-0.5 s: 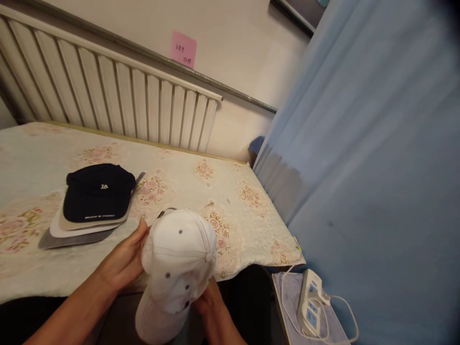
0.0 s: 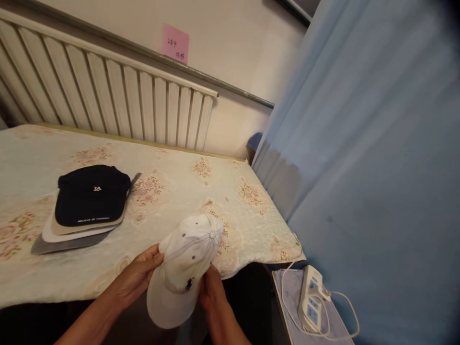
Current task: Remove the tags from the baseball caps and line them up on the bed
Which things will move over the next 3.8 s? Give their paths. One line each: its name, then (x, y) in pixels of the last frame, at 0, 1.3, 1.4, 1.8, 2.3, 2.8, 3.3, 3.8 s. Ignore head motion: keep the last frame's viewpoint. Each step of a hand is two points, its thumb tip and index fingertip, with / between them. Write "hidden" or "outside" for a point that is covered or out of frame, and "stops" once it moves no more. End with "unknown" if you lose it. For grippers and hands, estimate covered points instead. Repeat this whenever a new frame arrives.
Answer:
white baseball cap with dark pony logo: (185, 267) (166, 270) (165, 270) (170, 267) (186, 247) (199, 231) (193, 232) (178, 253)
left hand: (168, 257)/(176, 245) (157, 266)/(164, 248) (155, 266)/(162, 247) (155, 259)/(157, 253) (138, 242)/(140, 241) (142, 241)/(142, 237) (149, 238)/(152, 239) (165, 240)/(175, 233)
right hand: (202, 257)/(195, 253) (184, 289)/(178, 269) (183, 289)/(177, 269) (186, 291)/(181, 266) unknown

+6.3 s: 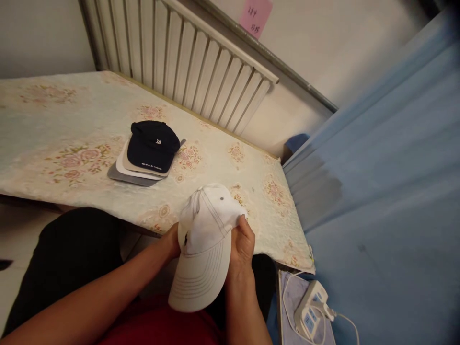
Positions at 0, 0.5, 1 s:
white baseball cap with dark pony logo: (206, 241) (218, 241) (215, 244)
left hand: (200, 224)/(205, 224) (199, 206)/(213, 206) (205, 205)/(220, 207)
right hand: (240, 213)/(231, 203) (251, 217)/(244, 208) (245, 219)/(234, 213)

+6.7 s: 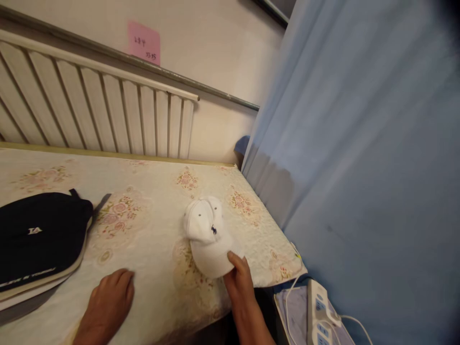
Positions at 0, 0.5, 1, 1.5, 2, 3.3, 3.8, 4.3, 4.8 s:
white baseball cap with dark pony logo: (209, 234) (212, 209) (211, 209) (194, 225) (169, 278) outside outside outside (163, 331)
left hand: (132, 282)/(134, 274) (130, 286)/(133, 275) (130, 285)/(134, 274) (143, 267)/(146, 271) (152, 268)/(169, 257) (137, 302)/(176, 293) (136, 295)/(178, 285) (135, 284)/(175, 281) (140, 277)/(177, 280)
right hand: (230, 251)/(229, 235) (221, 224)/(220, 219) (225, 225)/(223, 220) (213, 245)/(211, 236) (205, 294)/(188, 283) (229, 268)/(200, 260) (222, 278)/(196, 271) outside outside/(188, 315)

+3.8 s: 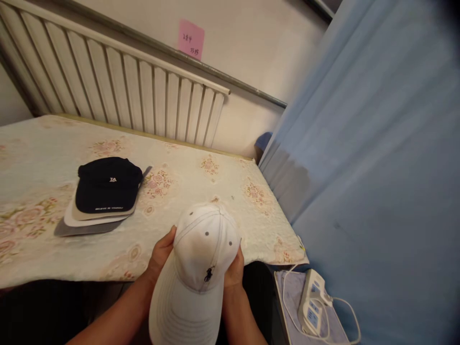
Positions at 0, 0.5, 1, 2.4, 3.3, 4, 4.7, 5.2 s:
white baseball cap with dark pony logo: (198, 269) (188, 262) (194, 255) (234, 194) stops
left hand: (183, 225)/(209, 226) (178, 222)/(204, 228) (180, 220)/(204, 228) (176, 234)/(181, 232) (176, 234)/(181, 233) (176, 234)/(180, 234) (176, 234)/(180, 234) (172, 239)/(179, 237)
right hand: (236, 237)/(216, 229) (215, 277)/(203, 269) (220, 276)/(211, 251) (244, 205)/(243, 200) (246, 216)/(248, 212) (244, 215)/(246, 213) (245, 220)/(247, 217) (231, 232)/(229, 230)

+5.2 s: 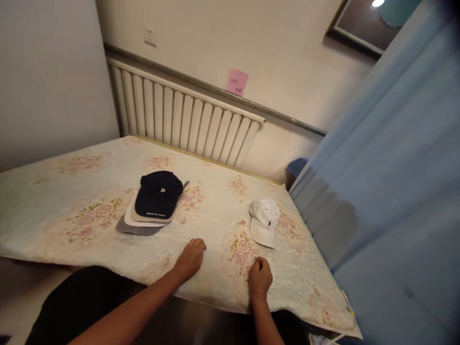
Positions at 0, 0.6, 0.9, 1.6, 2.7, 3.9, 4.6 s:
black baseball cap with white lettering: (159, 195) (159, 195) (159, 195) (160, 193) (168, 174) (217, 238) (217, 251)
left hand: (201, 254)/(207, 253) (148, 221)/(148, 222) (145, 219)/(148, 217) (144, 212)/(143, 212) (159, 193)/(157, 184) (205, 262)/(211, 258) (211, 290)/(220, 274)
right hand: (258, 262)/(256, 259) (257, 262)/(255, 259) (257, 262)/(255, 259) (258, 260)/(254, 258) (257, 261)/(254, 258) (231, 254)/(229, 250) (227, 272)/(225, 269)

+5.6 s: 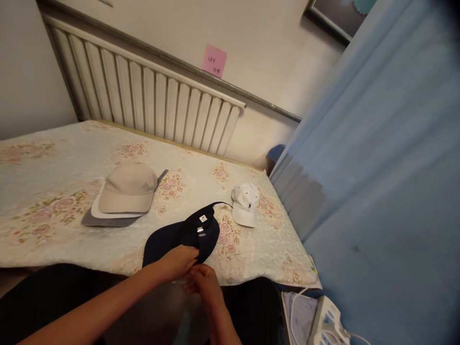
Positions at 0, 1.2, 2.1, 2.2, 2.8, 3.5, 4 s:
black baseball cap with white lettering: (185, 237) (182, 235) (179, 238) (180, 239) (204, 220) (199, 239) (198, 239)
left hand: (194, 259)/(195, 264) (200, 242)/(198, 243) (199, 245)/(196, 248) (196, 240)/(196, 242) (188, 201)/(189, 204) (194, 235)/(188, 238) (191, 240)/(195, 240)
right hand: (190, 270)/(189, 271) (219, 246)/(219, 244) (220, 232)/(214, 223) (219, 224)/(214, 222) (242, 199)/(236, 203) (198, 240)/(196, 240) (193, 241)/(196, 243)

